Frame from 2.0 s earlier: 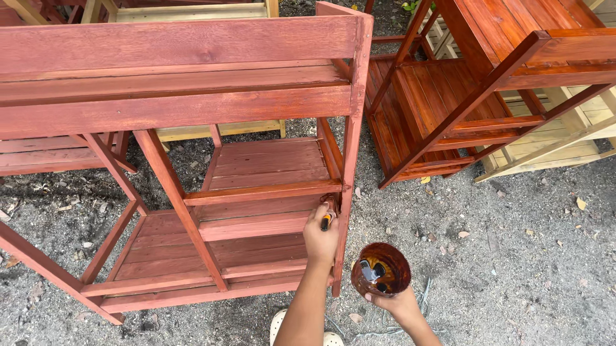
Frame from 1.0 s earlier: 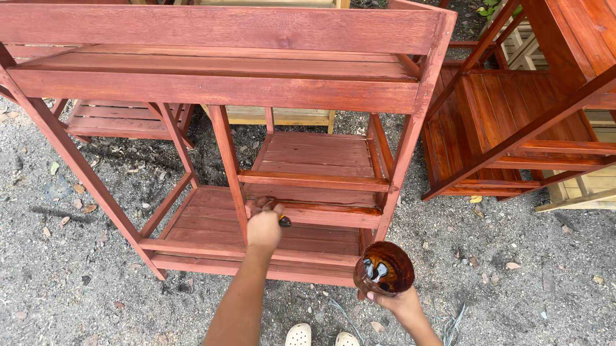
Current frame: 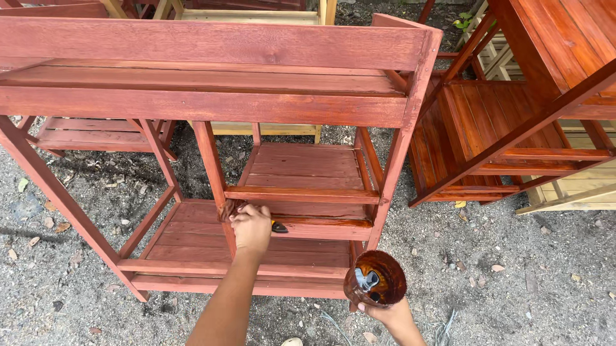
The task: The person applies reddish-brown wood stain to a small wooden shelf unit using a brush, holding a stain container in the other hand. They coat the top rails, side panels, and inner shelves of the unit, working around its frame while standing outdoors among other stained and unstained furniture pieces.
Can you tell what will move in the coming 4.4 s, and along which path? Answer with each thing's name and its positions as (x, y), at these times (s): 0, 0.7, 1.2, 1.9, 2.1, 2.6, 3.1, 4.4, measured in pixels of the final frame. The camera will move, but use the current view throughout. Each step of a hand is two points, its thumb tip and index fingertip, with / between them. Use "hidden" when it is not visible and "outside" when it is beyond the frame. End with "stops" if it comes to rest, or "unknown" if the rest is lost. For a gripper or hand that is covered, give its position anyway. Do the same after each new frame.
cloth-wrapped brush with yellow and black handle: (252, 216) (262, 208) (252, 225) (228, 226) (254, 220) (298, 222) (237, 224) (268, 223)
cut plastic bottle stain container: (375, 280) (356, 270) (358, 273) (365, 281) (371, 284) (386, 277) (389, 283) (373, 282)
left hand: (255, 213)/(250, 208) (262, 214)/(264, 208) (261, 230)/(258, 225) (236, 217)/(232, 216) (259, 213)/(252, 218) (298, 213)/(300, 218) (241, 214)/(235, 220) (265, 229)/(272, 215)
right hand: (361, 306)/(366, 283) (345, 299)/(349, 283) (345, 301)/(349, 288) (353, 309)/(358, 288) (359, 313)/(363, 293) (372, 304)/(378, 283) (377, 311)/(381, 291) (361, 310)/(366, 287)

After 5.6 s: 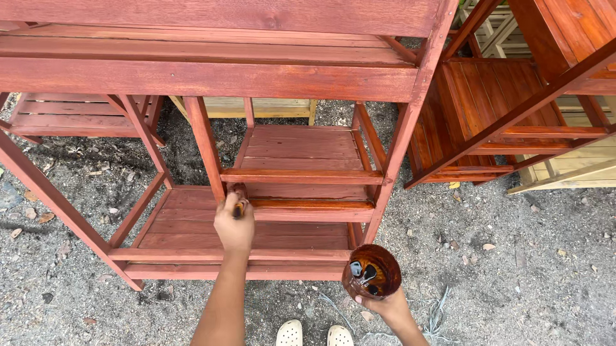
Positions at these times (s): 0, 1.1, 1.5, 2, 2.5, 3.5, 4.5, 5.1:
cloth-wrapped brush with yellow and black handle: (239, 201) (346, 208) (226, 230) (199, 143) (206, 181) (210, 177) (229, 213) (235, 260)
cut plastic bottle stain container: (372, 273) (385, 266) (360, 260) (326, 248) (327, 257) (330, 259) (323, 256) (319, 268)
left hand: (248, 203)/(243, 198) (354, 208)/(347, 204) (230, 220)/(222, 219) (203, 135)/(191, 137) (207, 177)/(200, 179) (221, 177)/(208, 170) (238, 214)/(227, 203) (240, 253)/(232, 252)
right hand: (357, 300)/(363, 277) (370, 292)/(375, 270) (347, 288)/(352, 265) (313, 277)/(322, 256) (315, 286)/(322, 261) (322, 288)/(325, 264) (316, 286)/(319, 263) (314, 296)/(317, 269)

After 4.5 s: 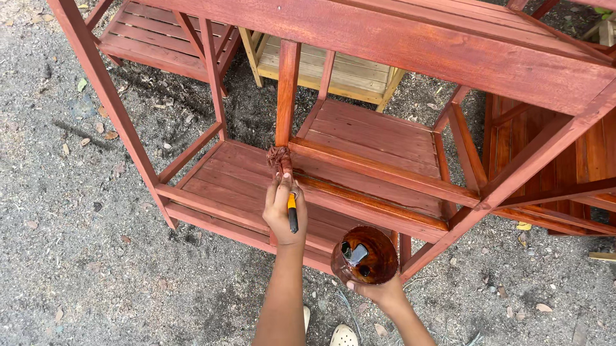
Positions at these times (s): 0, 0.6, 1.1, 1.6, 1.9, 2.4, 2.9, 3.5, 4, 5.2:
cloth-wrapped brush with yellow and black handle: (286, 183) (273, 230) (265, 225) (271, 225) (269, 178) (320, 224) (403, 249) (358, 225) (353, 236) (342, 224)
cut plastic bottle stain container: (365, 257) (356, 266) (370, 274) (376, 280) (373, 278) (402, 287) (425, 300) (411, 316) (394, 309) (396, 314)
left hand: (295, 186)/(287, 172) (280, 225)/(272, 221) (272, 219)/(263, 218) (277, 218)/(268, 217) (279, 179)/(267, 174) (330, 221)/(323, 220) (411, 254)/(408, 242) (357, 227)/(359, 213) (332, 212)/(349, 221) (308, 243)/(327, 234)
right hand: (349, 286)/(357, 261) (343, 293)/(353, 267) (355, 299)/(367, 273) (362, 308)/(369, 286) (359, 306)/(367, 281) (385, 316)/(393, 293) (403, 320)/(415, 298) (381, 330)/(401, 312) (364, 320)/(387, 306) (365, 325)/(392, 310)

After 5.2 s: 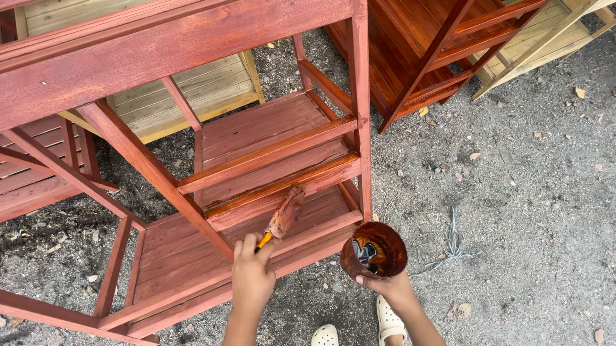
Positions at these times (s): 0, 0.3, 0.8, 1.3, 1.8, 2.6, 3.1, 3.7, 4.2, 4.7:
cloth-wrapped brush with yellow and black handle: (280, 220) (282, 224) (278, 213) (262, 231) (333, 198) (260, 233) (325, 208) (243, 223) (257, 203) (198, 218)
cut plastic bottle stain container: (373, 252) (377, 253) (385, 246) (388, 229) (397, 222) (391, 218) (394, 217) (359, 209) (338, 195) (350, 191)
left hand: (265, 258)/(274, 238) (275, 249)/(268, 235) (274, 218)/(266, 215) (255, 241)/(248, 236) (342, 204)/(331, 201) (266, 235)/(257, 235) (337, 211)/(332, 202) (250, 227)/(242, 228) (275, 204)/(265, 195) (217, 215)/(212, 213)
right hand: (358, 280)/(370, 251) (363, 280)/(371, 256) (373, 275)/(378, 249) (381, 257)/(382, 239) (391, 251)/(391, 229) (386, 246)/(386, 227) (388, 245)/(388, 225) (354, 236)/(353, 211) (333, 215)/(338, 183) (345, 211)/(351, 182)

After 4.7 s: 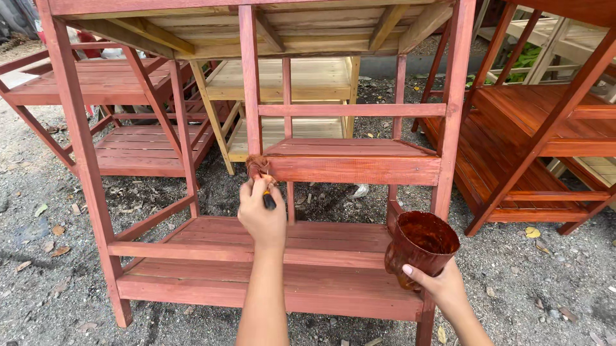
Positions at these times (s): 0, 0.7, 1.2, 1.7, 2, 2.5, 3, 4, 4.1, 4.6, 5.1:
cloth-wrapped brush with yellow and black handle: (262, 178) (304, 182) (353, 172) (440, 173) (420, 163) (444, 196) (336, 182) (396, 238) (401, 246) (423, 290) (406, 289)
cut plastic bottle stain container: (421, 249) (403, 242) (456, 239) (515, 248) (526, 254) (554, 265) (475, 250) (397, 263) (398, 266) (412, 292) (400, 292)
left hand: (278, 186)/(275, 179) (308, 189)/(307, 185) (367, 181)/(366, 170) (451, 181)/(450, 175) (428, 167)/(421, 167) (449, 208)/(448, 201) (338, 185)/(330, 188) (408, 253)/(407, 240) (416, 261)/(408, 248) (421, 296)/(424, 284) (404, 296)/(413, 279)
right hand: (407, 269)/(424, 242) (388, 265)/(404, 232) (438, 258)/(459, 230) (489, 263)/(522, 242) (497, 268)/(533, 243) (521, 280)/(563, 257) (456, 272)/(476, 242) (390, 296)/(413, 247) (386, 296)/(407, 248) (389, 314)/(405, 264) (384, 321)/(391, 277)

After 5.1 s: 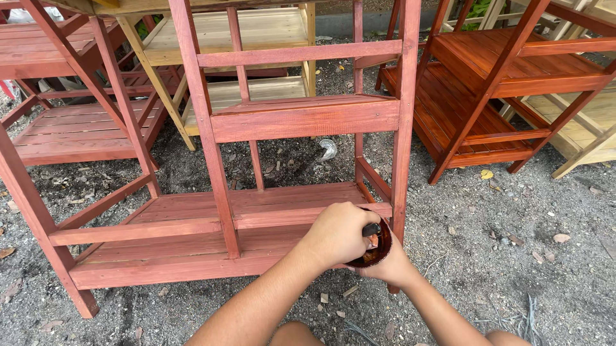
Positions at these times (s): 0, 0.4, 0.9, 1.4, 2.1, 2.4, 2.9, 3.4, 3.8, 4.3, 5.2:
cloth-wrapped brush with yellow and black handle: (371, 237) (364, 229) (340, 211) (361, 184) (366, 176) (369, 198) (377, 187) (360, 156) (374, 159) (377, 171) (358, 192)
cut plastic bottle stain container: (367, 242) (358, 247) (387, 242) (455, 236) (478, 230) (468, 227) (483, 228) (467, 222) (481, 223) (483, 220) (452, 210)
left hand: (369, 244)/(377, 227) (365, 238)/(368, 223) (332, 198)/(330, 198) (347, 174)/(348, 174) (367, 156)/(360, 162) (373, 178)/(365, 181) (386, 170)/(379, 173) (344, 141)/(351, 141) (366, 143)/(364, 151) (376, 156)/(374, 164) (368, 176)/(359, 179)
right hand: (354, 271)/(358, 229) (354, 276)/(352, 242) (376, 271)/(388, 230) (434, 261)/(454, 228) (454, 258)/(466, 230) (445, 256)/(458, 227) (457, 258)/(474, 227) (441, 253)/(455, 221) (454, 254)/(471, 223) (458, 249)/(471, 220) (432, 237)/(446, 204)

